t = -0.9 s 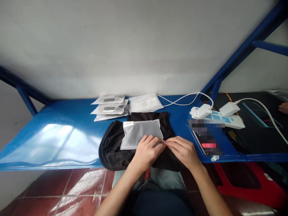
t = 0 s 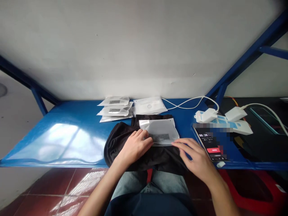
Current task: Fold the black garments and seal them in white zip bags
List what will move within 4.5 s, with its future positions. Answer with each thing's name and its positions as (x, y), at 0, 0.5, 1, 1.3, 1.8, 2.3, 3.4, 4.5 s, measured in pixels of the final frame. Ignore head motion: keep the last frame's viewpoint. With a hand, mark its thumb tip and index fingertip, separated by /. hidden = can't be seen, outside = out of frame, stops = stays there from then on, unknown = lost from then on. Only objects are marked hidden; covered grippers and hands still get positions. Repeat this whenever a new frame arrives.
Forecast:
frosted white zip bag: (159, 132) (155, 131) (154, 129) (154, 128) (147, 104) (149, 106) stops
black garment: hidden (155, 145) (156, 161) (158, 159) (158, 159) (157, 155) (165, 141) (148, 148)
left hand: (151, 143)/(149, 142) (144, 131)/(140, 126) (135, 125)/(135, 118) (140, 126)/(139, 119) (144, 109)/(145, 104) (152, 143)/(146, 139) (158, 136)/(159, 138) (135, 161)/(133, 157)
right hand: (181, 147)/(171, 143) (157, 142)/(155, 129) (171, 162)/(160, 160) (172, 132)/(173, 119) (146, 110)/(146, 104) (165, 141)/(165, 130) (177, 136)/(175, 127) (192, 157)/(181, 154)

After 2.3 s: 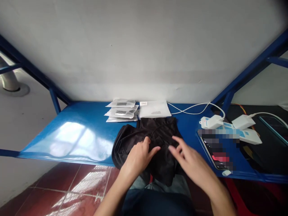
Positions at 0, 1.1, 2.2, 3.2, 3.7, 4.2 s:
black garment: (161, 157) (170, 144) (153, 149) (162, 146) (161, 144) (153, 145)
left hand: (156, 145)/(151, 141) (163, 138)/(164, 140) (140, 161)/(138, 157) (161, 141)/(158, 128) (154, 146)/(151, 132) (133, 147)/(137, 139)
right hand: (170, 144)/(170, 133) (181, 140)/(179, 131) (196, 162)/(185, 159) unknown

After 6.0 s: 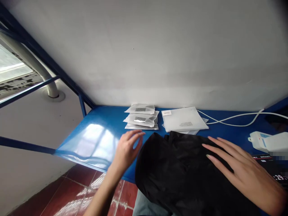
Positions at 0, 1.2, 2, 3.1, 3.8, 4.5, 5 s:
frosted white zip bag: (141, 109) (181, 157) (190, 156) (187, 158) (182, 151) (181, 118) (183, 119)
black garment: hidden hidden hidden (202, 197) outside outside (223, 206)
left hand: (142, 139)/(146, 134) (150, 164)/(173, 157) (191, 176)/(192, 173) (169, 151)/(159, 139) (168, 150)/(163, 134) (174, 130)/(176, 121) (194, 175)/(187, 152)
right hand: (204, 156)/(197, 142) (222, 182)/(206, 170) (237, 185)/(230, 185) (189, 166)/(179, 156) (218, 164)/(212, 149) (204, 126)/(200, 120) (205, 181)/(203, 161)

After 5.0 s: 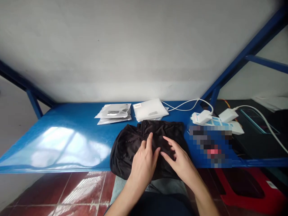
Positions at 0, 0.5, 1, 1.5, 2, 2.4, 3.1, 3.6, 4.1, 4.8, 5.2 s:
black garment: (158, 150) (176, 143) (176, 141) (165, 148) (159, 153) (148, 153) (149, 154) (155, 150) (153, 150) (149, 149) (143, 154)
left hand: (156, 148)/(152, 133) (170, 139)/(171, 126) (186, 149)/(180, 145) (137, 139)/(137, 141) (165, 156)/(154, 145) (114, 146)/(112, 142) (134, 169)/(129, 172) (145, 123)/(145, 123) (150, 143)/(151, 130) (137, 144)/(135, 131) (119, 145)/(121, 136)
right hand: (163, 151)/(163, 137) (180, 141)/(181, 130) (189, 138)/(183, 135) (180, 142)/(177, 139) (172, 147)/(172, 138) (170, 148)/(170, 141) (179, 175)/(176, 170) (182, 130)/(176, 126) (158, 147)/(158, 131) (157, 148)/(157, 133) (158, 147)/(155, 133)

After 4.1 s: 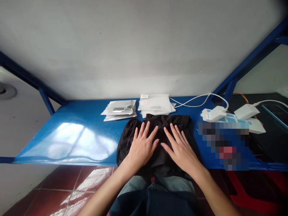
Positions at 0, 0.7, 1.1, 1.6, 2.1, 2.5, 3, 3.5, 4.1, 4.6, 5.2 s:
frosted white zip bag: (119, 107) (119, 107) (119, 107) (117, 109) (155, 127) (156, 133) (164, 135) (165, 135) (161, 136) (156, 131) (155, 103)
black garment: (158, 148) (155, 147) (148, 151) (148, 151) (148, 151) (148, 151) (148, 151) (148, 151) hidden hidden hidden
left hand: (156, 140)/(156, 126) (142, 141)/(139, 128) (124, 141)/(126, 132) (104, 116)/(109, 108) (133, 137)/(145, 125) (179, 149)/(179, 146) (143, 147)/(144, 147) (155, 143)/(155, 143) (141, 130)/(138, 122) (140, 127)/(138, 121) (146, 98)/(146, 91)
right hand: (164, 144)/(164, 127) (162, 145)/(163, 129) (164, 145)/(161, 129) (118, 116)/(113, 109) (175, 136)/(162, 131) (187, 147)/(181, 146) (197, 145)/(189, 146) (186, 154)/(179, 151) (160, 143)/(153, 133) (182, 164)/(167, 153) (164, 102)/(163, 95)

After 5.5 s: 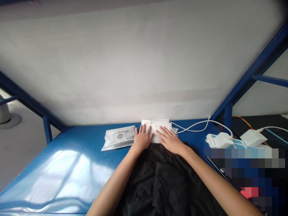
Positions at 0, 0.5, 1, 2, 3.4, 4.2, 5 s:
black garment: (167, 183) (166, 187) (174, 172) (163, 177) (168, 179) (163, 182) (167, 181)
left hand: (153, 135)/(151, 127) (158, 171)/(151, 175) (176, 172)/(172, 162) (142, 184)/(132, 173) (149, 153)/(150, 152) (153, 182)/(156, 166) (159, 176)/(157, 159)
right hand: (159, 139)/(156, 131) (182, 185)/(178, 163) (194, 171)/(196, 152) (200, 183)/(193, 175) (192, 161)/(183, 156) (167, 181)/(165, 163) (183, 171)/(183, 155)

